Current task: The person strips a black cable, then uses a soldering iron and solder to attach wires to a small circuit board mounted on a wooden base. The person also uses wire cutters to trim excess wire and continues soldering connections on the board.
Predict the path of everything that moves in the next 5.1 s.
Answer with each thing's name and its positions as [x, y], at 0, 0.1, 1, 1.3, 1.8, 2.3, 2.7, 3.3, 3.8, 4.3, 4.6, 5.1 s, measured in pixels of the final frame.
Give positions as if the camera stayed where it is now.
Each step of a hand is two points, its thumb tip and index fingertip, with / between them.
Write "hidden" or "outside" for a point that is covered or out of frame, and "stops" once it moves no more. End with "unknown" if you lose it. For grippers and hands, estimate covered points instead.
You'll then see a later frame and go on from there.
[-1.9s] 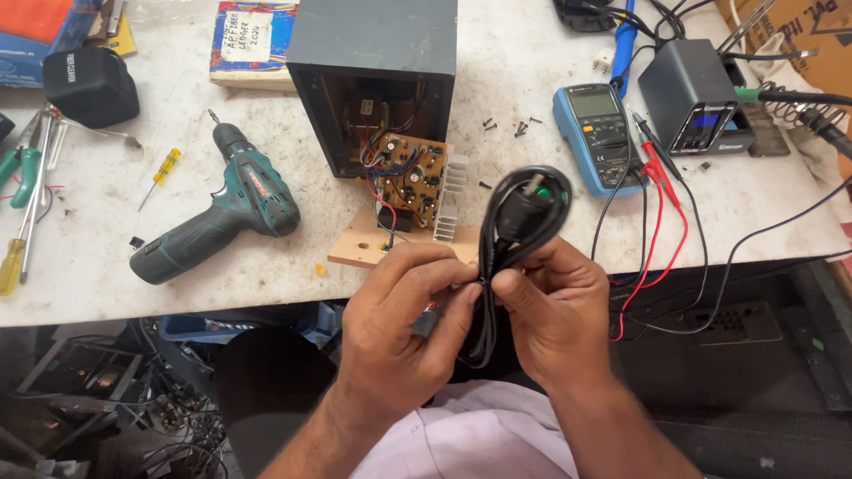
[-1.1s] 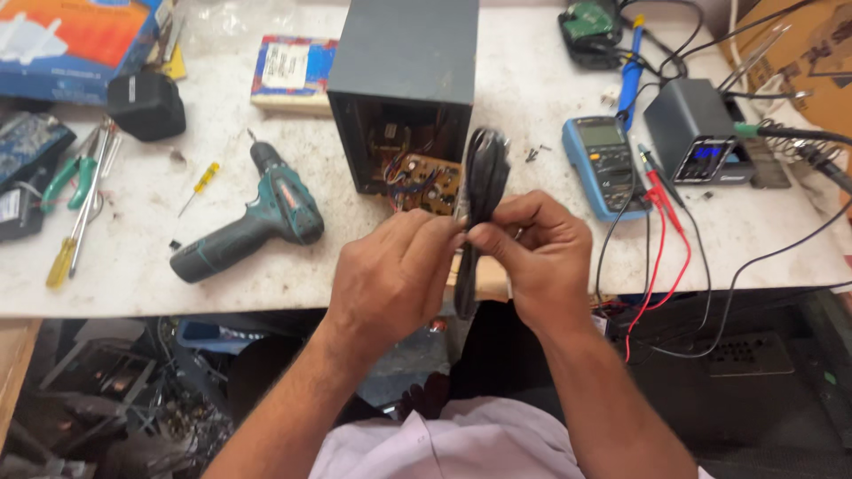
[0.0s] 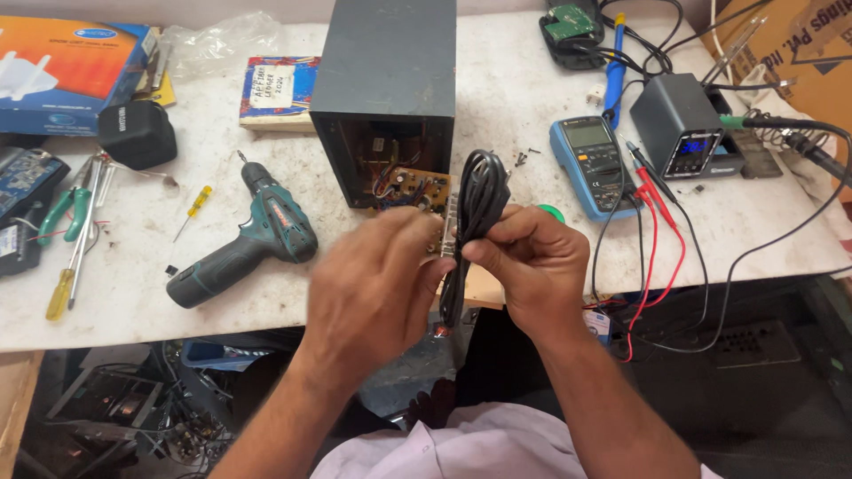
black power cable: [471, 233] [463, 239] [464, 245] [483, 237] [460, 258] [391, 393] [310, 365] [334, 315] [348, 287] [352, 279] [344, 277] [349, 238]
wooden panel with circuit board: [419, 196] [419, 196] [419, 196] [419, 196] [419, 196] [419, 196] [419, 196] [393, 240] [364, 256] [358, 260] [382, 266] [394, 261]
left hand: [441, 265]/[420, 240] [440, 264]/[438, 244] [439, 271]/[444, 226] [443, 312]/[451, 296] [350, 324]/[345, 307] [364, 376]/[358, 364] [312, 368]/[340, 353] [335, 329]/[343, 311] [344, 293]/[351, 279] [343, 278]/[354, 274] [338, 279]/[362, 276] [332, 290]/[327, 273]
right hand: [469, 249]/[490, 241] [465, 255]/[485, 245] [471, 246]/[463, 233] [490, 236]/[485, 218] [470, 267]/[470, 247] [397, 435]/[391, 418] [437, 356]/[414, 332] [381, 310]/[363, 271] [360, 293]/[350, 272] [356, 295]/[347, 266] [355, 262]/[346, 254] [386, 155]/[384, 163]

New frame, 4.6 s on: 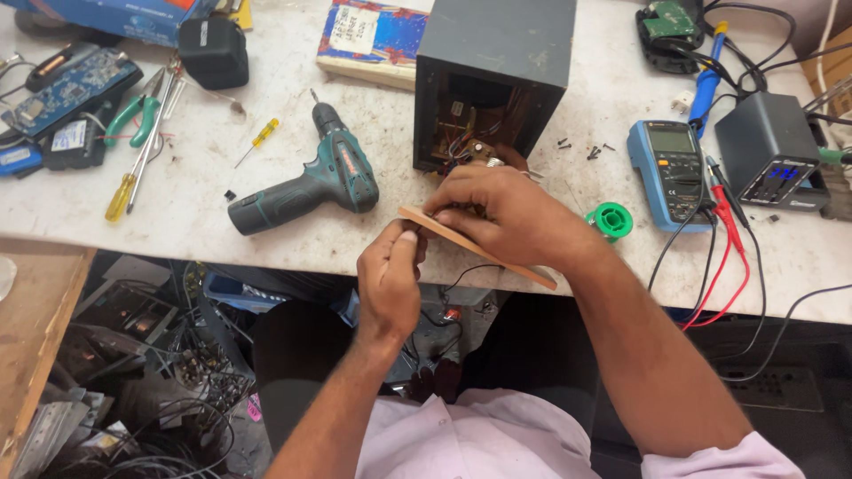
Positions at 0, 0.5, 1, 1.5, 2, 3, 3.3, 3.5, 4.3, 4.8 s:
black power cable: [415, 233] [450, 190] [496, 116] [434, 137] [347, 101] [440, 174] [416, 207] [435, 184] [423, 176] [365, 155]
wooden panel with circuit board: [473, 226] [489, 222] [489, 222] [469, 196] [482, 210] stops
left hand: [410, 233]/[433, 235] [409, 242]/[406, 224] [489, 89]/[486, 86] [416, 72]/[418, 86] outside [442, 131]/[432, 156] [433, 149]/[409, 186] [469, 227]/[446, 226] [390, 155]/[395, 170] [265, 56]/[261, 52]
right hand: [441, 217]/[431, 208] [513, 109]/[504, 118] [509, 124]/[516, 43] [479, 233]/[473, 205] [464, 250]/[477, 191] [444, 202]/[432, 196] [447, 190]/[451, 169] [448, 183]/[454, 166] [451, 202]/[444, 207] [438, 215]/[439, 228]

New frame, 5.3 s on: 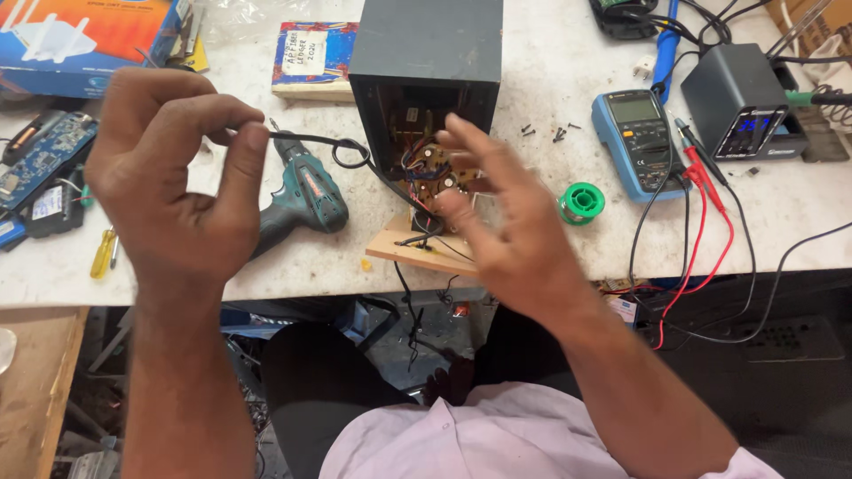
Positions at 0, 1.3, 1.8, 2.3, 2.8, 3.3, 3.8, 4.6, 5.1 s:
black power cable: [349, 152] [402, 244] [405, 245] [395, 231] [398, 230] [402, 229] [404, 225] [408, 224] [389, 232]
small black sleeve tube: [523, 188] [523, 188] [523, 188] [515, 198] [502, 213] [480, 236] [476, 233] hidden hidden
left hand: [264, 124]/[254, 122] [448, 282]/[455, 279] [451, 304]/[447, 290] [416, 272]/[410, 257] [442, 270]/[436, 268] [451, 263]/[448, 269] [450, 262]/[447, 268] [481, 259]/[472, 245] [453, 261]/[458, 243]
right hand: [440, 199]/[442, 134] [474, 269]/[466, 257] [540, 270]/[536, 273] [530, 188]/[527, 193] [535, 206]/[530, 193] [509, 224]/[500, 216] [505, 220]/[496, 212] [492, 254]/[491, 243] [479, 250]/[486, 232]

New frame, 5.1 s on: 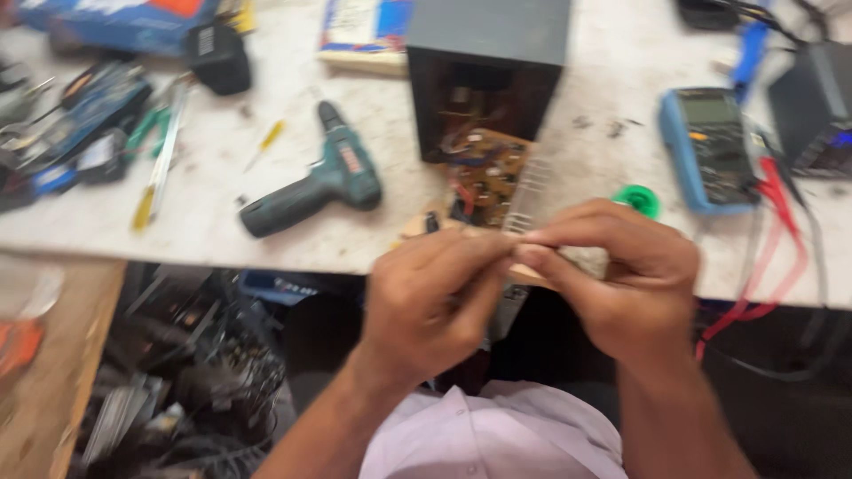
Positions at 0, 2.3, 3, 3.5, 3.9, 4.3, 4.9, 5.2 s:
black power cable: [431, 224] [382, 213] [409, 208] [444, 224] [566, 158] [566, 172] [564, 179] [559, 181]
green-handled wire stripper: hidden hidden hidden [634, 162] [591, 181] [586, 190] [585, 201] [581, 203]
left hand: [499, 263]/[507, 245] [369, 184]/[375, 171] [420, 131]/[430, 128] [497, 141]/[511, 134] [556, 156]/[564, 152] [556, 175]/[558, 176] [555, 187]/[560, 184] [548, 190]/[553, 190]
right hand: [526, 253]/[538, 235] outside outside [595, 160]/[596, 113] [564, 169]/[576, 152] [569, 181]/[575, 148] [578, 187]/[583, 161] [578, 197]/[579, 162]

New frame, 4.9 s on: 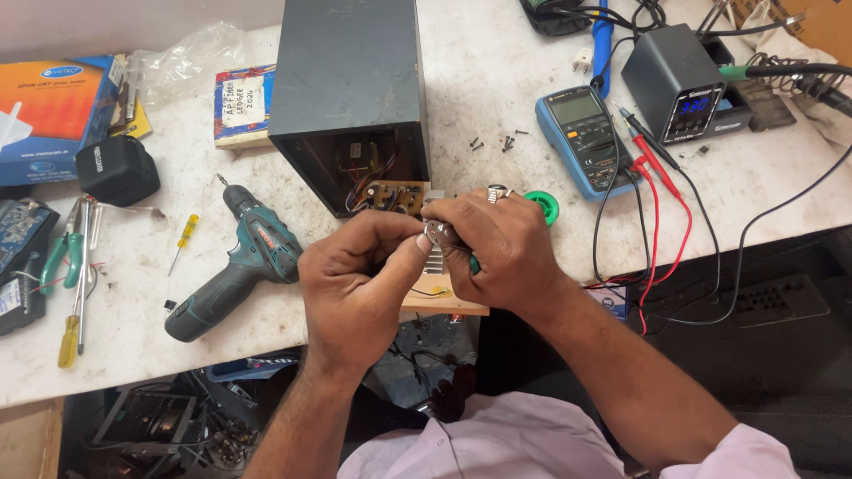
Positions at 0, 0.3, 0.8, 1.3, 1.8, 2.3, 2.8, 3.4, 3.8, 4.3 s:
black power cable: [425, 233] [423, 233] [432, 241] [429, 249] [381, 269] hidden hidden [371, 323] [291, 324] [346, 287]
green-handled wire stripper: [453, 243] [451, 245] [478, 221] [505, 223] [496, 149] hidden hidden hidden [485, 171] [485, 171]
round flux tin: hidden hidden hidden hidden hidden hidden outside outside outside [318, 284]
left hand: [418, 242]/[423, 237] [416, 244]/[421, 242] [416, 246]/[420, 237] [418, 258]/[417, 252] [382, 285]/[383, 256] [285, 380]/[263, 358] [307, 428]/[263, 386] outside outside [309, 319]/[257, 273]
right hand: [445, 232]/[435, 213] [449, 239]/[434, 213] [444, 222]/[433, 214] [473, 218]/[476, 217] [463, 194]/[479, 158] [331, 347]/[314, 299] [240, 407]/[236, 392] [373, 249]/[378, 252] [310, 320]/[307, 315] [360, 284]/[364, 283]

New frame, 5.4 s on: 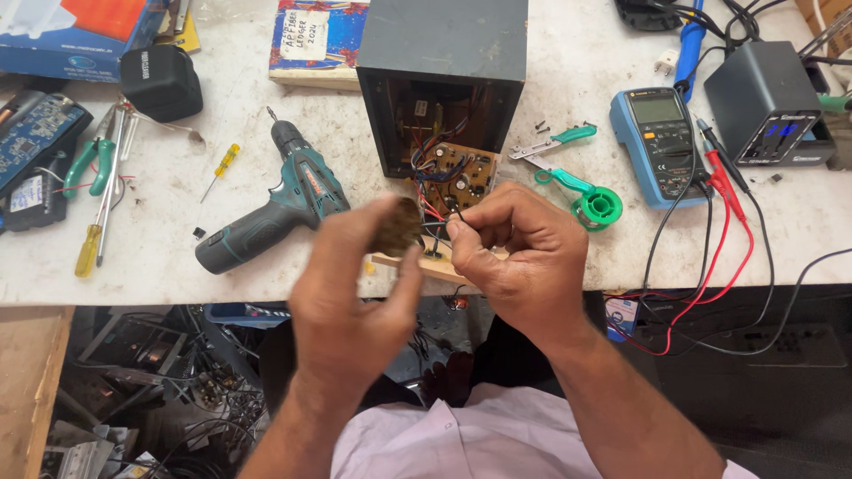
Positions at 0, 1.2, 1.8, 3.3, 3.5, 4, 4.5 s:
round flux tin: [397, 226] [418, 238] [342, 203] hidden hidden [265, 206] [265, 206]
soldering iron with green grip: hidden hidden hidden hidden outside [419, 301] [475, 326]
green solder spool: [596, 208] [596, 208] [596, 208] [596, 208] [596, 208] [604, 214] [661, 289]
left hand: [409, 249]/[385, 194] [438, 252]/[398, 214] [364, 226]/[311, 194] outside [808, 233]/[831, 170] [370, 357]/[387, 320] [430, 354]/[435, 317]
right hand: [454, 226]/[465, 232] [469, 242]/[480, 249] [482, 241]/[489, 239] [554, 261]/[549, 225] [535, 257]/[529, 218] [610, 217]/[645, 182] [653, 295]/[683, 260]

